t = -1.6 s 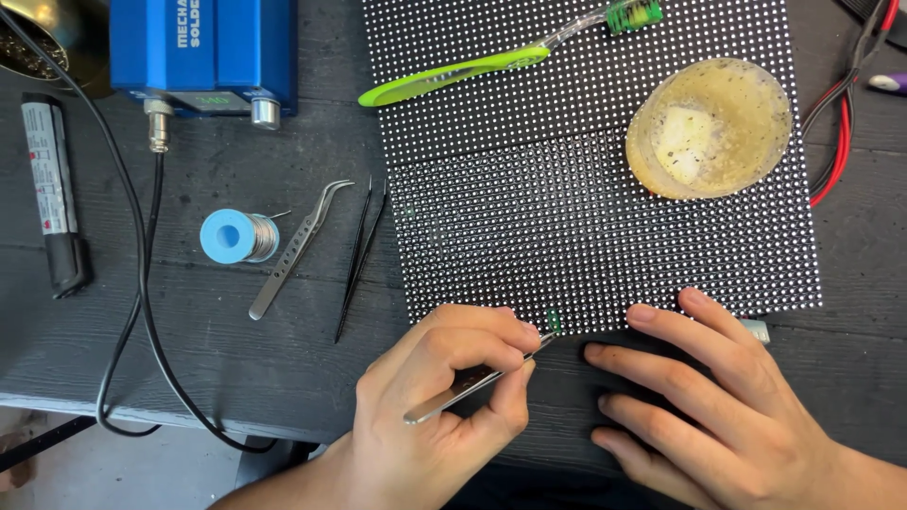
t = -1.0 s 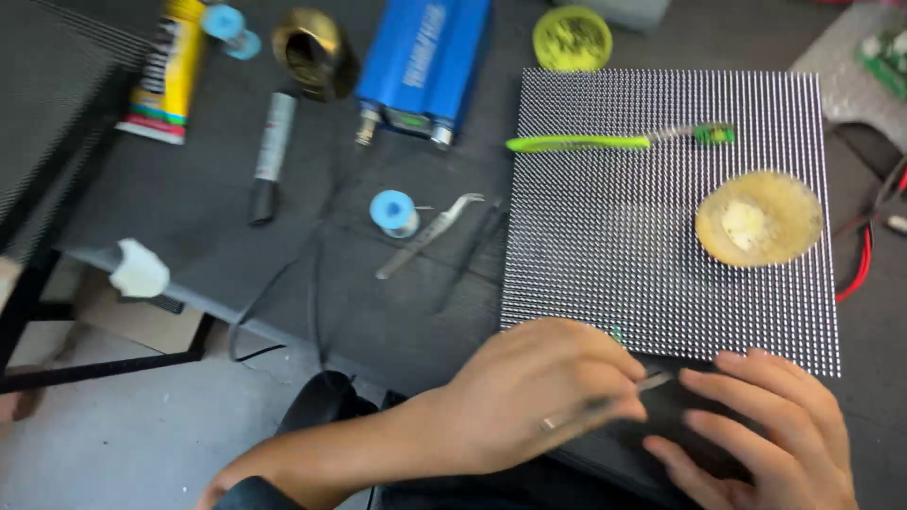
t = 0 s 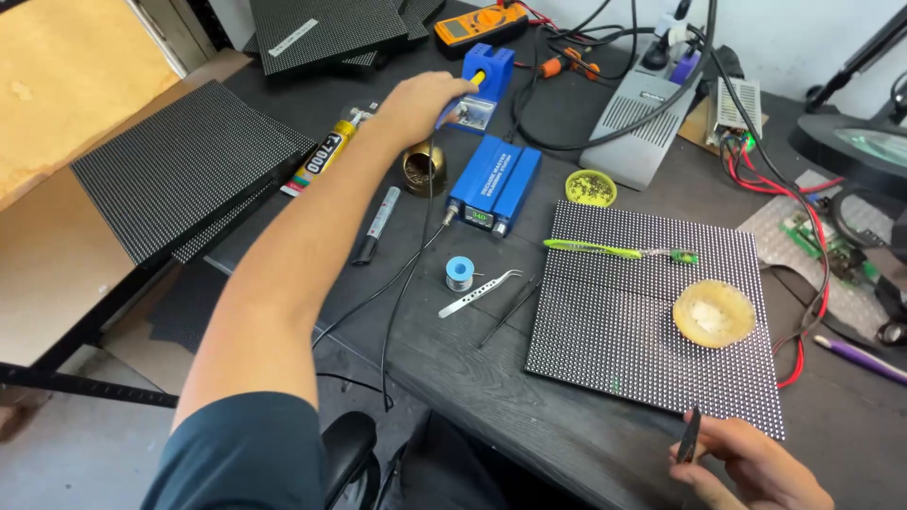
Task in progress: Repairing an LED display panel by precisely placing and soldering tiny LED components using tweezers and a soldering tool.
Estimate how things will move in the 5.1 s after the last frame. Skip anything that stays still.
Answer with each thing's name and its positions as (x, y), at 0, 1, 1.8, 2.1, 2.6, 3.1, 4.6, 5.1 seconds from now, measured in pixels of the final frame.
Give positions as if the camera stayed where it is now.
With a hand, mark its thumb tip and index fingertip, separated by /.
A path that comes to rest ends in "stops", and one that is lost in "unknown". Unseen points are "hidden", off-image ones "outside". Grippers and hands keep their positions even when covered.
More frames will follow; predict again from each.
straight silver tweezers: (690, 436) (737, 426) (714, 388) (704, 387) (696, 392) (696, 394) (711, 391) (711, 392)
yellow and blue soldering iron: (476, 79) (403, 167) (623, 332) (597, 378) (587, 401) (585, 407) (590, 397) (593, 392)
left hand: (450, 103)/(473, 80) (379, 149)/(398, 161) (574, 399)/(583, 387) (594, 421)/(598, 420) (585, 445)/(598, 433) (581, 457)/(591, 430) (593, 443)/(598, 425) (595, 433)/(603, 424)
right hand: (672, 469)/(692, 416) (694, 426)/(686, 409) (665, 382)/(677, 375) (661, 384)/(667, 373) (651, 385)/(656, 378) (649, 387)/(651, 382) (661, 386)/(666, 373) (661, 388)/(668, 374)

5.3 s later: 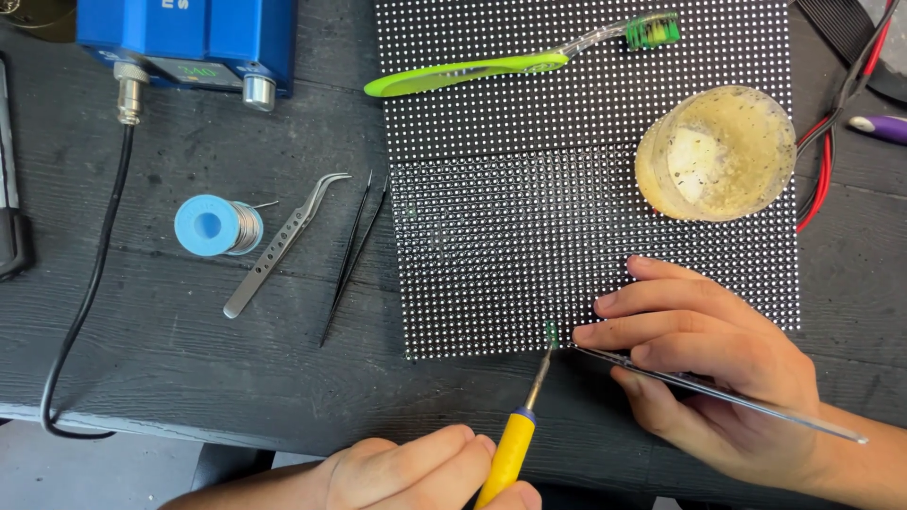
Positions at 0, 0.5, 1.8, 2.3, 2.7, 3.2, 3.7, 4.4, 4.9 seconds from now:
straight silver tweezers: (720, 394) (697, 398) (704, 438) outside (686, 452) outside outside (492, 374) (478, 382)
yellow and blue soldering iron: (507, 456) (502, 463) outside hidden hidden hidden outside (855, 469) (680, 487)
left hand: (523, 473)/(532, 483) (520, 492)/(522, 488) outside unknown
right hand: (622, 375)/(632, 364) (605, 380)/(609, 377) (609, 429)/(621, 418) (649, 498)/(621, 482) (658, 491)/(657, 453) outside outside outside outside

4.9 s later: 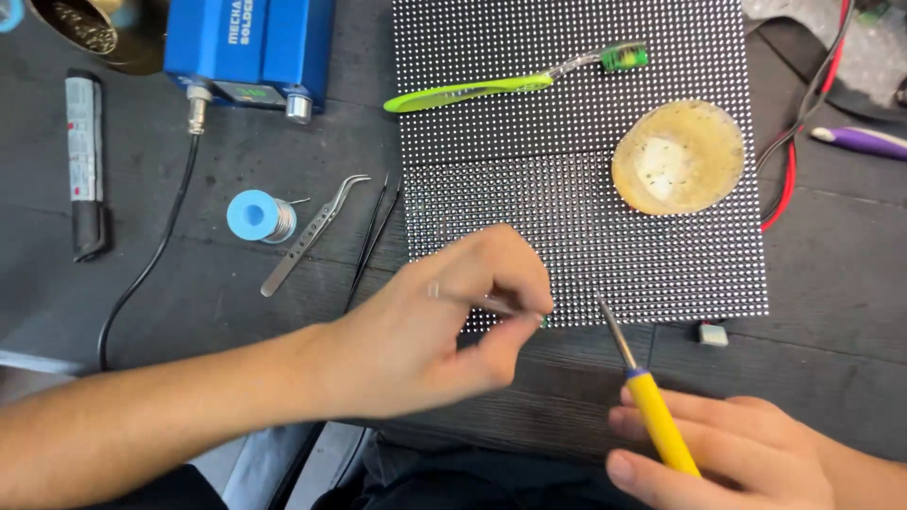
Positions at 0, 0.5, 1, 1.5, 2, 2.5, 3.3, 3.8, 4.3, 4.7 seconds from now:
straight silver tweezers: (485, 302) (482, 361) (479, 378) (480, 384) (477, 385) (478, 387) (475, 396) stops
yellow and blue soldering iron: (660, 422) (624, 441) (634, 457) (634, 480) (628, 479) (636, 480) (629, 465) (625, 469) (621, 488) (621, 490)
left hand: (525, 316)/(537, 304) (512, 320)/(515, 324) (509, 317)/(511, 326) (510, 315)/(511, 322) (511, 313)/(508, 323) (511, 310)/(505, 324) (523, 311)/(513, 327) (521, 314)/(515, 325) (518, 327)/(515, 331) (516, 325)/(513, 334)
right hand: (673, 489)/(627, 458) (617, 439)/(582, 461) (648, 449)/(611, 470) (697, 449)/(638, 451) (687, 464)/(635, 460) (690, 480)/(629, 468) (658, 458)/(626, 466) (662, 460)/(627, 464) (687, 464)/(632, 462) (679, 476)/(628, 467)

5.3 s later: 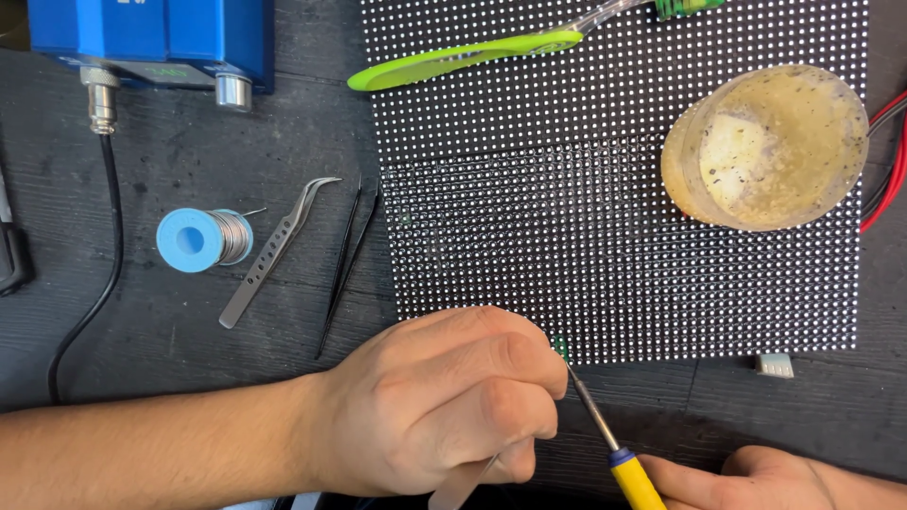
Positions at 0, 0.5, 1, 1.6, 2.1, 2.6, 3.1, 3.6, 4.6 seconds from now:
straight silver tweezers: (479, 469) (482, 468) (471, 466) (129, 164) (113, 235) stops
yellow and blue soldering iron: (638, 486) (641, 484) (644, 477) outside outside outside outside (645, 497) (629, 476)
black tweezers: (346, 269) (346, 269) (346, 269) (346, 269) (313, 303) (577, 424) (454, 318) (469, 383) (515, 442)
left hand: (546, 422)/(535, 422) (554, 414)/(534, 421) (517, 443)/(517, 439) (47, 335)/(18, 288) (289, 342)/(247, 344) unknown
right hand: (705, 465)/(653, 453) (713, 493)/(657, 482) (712, 467)/(644, 464) outside outside outside outside (645, 498)/outside (715, 439)/(631, 456)

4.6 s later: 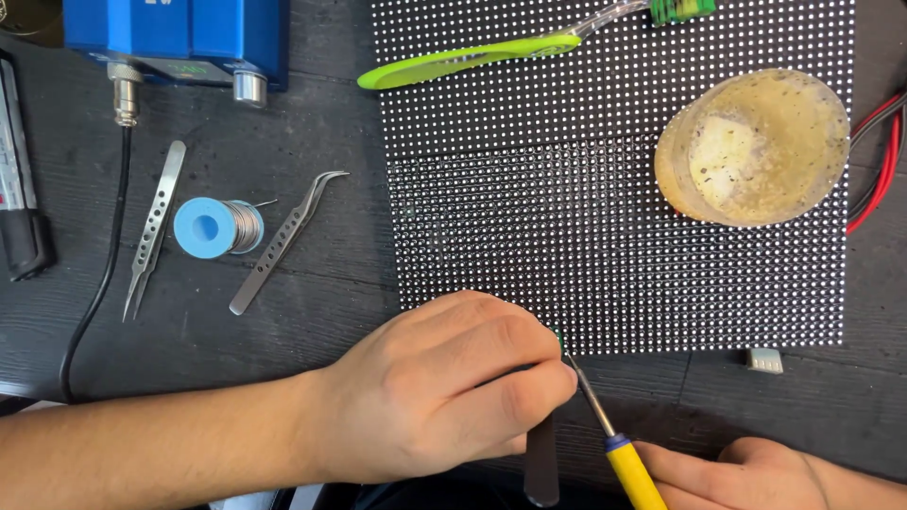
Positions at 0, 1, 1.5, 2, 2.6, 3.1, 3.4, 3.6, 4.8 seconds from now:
yellow and blue soldering iron: (636, 479) (627, 480) (626, 479) (624, 481) stops
black tweezers: (541, 432) (540, 442) (539, 447) (537, 448) (537, 447) (539, 449) (541, 449) stops
left hand: (546, 391)/(559, 382) (539, 401)/(558, 383) (537, 396)/(555, 393) (541, 386)/(551, 395) (540, 383)/(551, 393) (540, 385)/(554, 398) stops
right hand: (722, 443)/(638, 459) (707, 454)/(628, 454) (707, 460)/(620, 457) (700, 464)/(624, 456) (696, 463)/(625, 459) (699, 460)/(618, 460) (697, 462)/(616, 462) (698, 460)/(617, 462) (682, 457)/(611, 467)

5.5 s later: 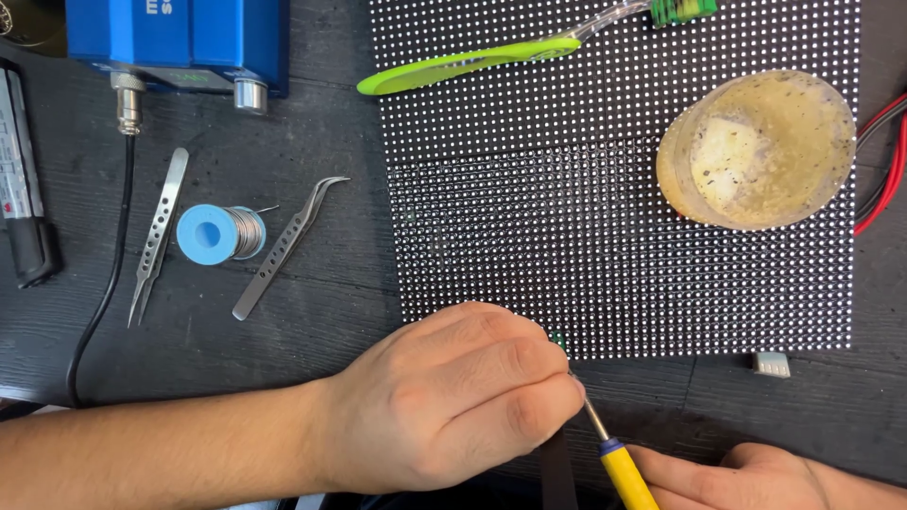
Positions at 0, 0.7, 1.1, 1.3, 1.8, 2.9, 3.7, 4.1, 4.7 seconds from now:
black tweezers: (552, 448) (549, 444) (548, 443) (548, 445) (517, 411) (530, 434) (533, 434) stops
right hand: (704, 460)/(623, 462) (691, 464)/(629, 465) (687, 456)/(624, 465) (683, 455)/(619, 467) (718, 461)/(648, 452) (699, 456)/(627, 462) (696, 460)/(623, 456) (692, 459)/(621, 461) (675, 449)/(609, 457)

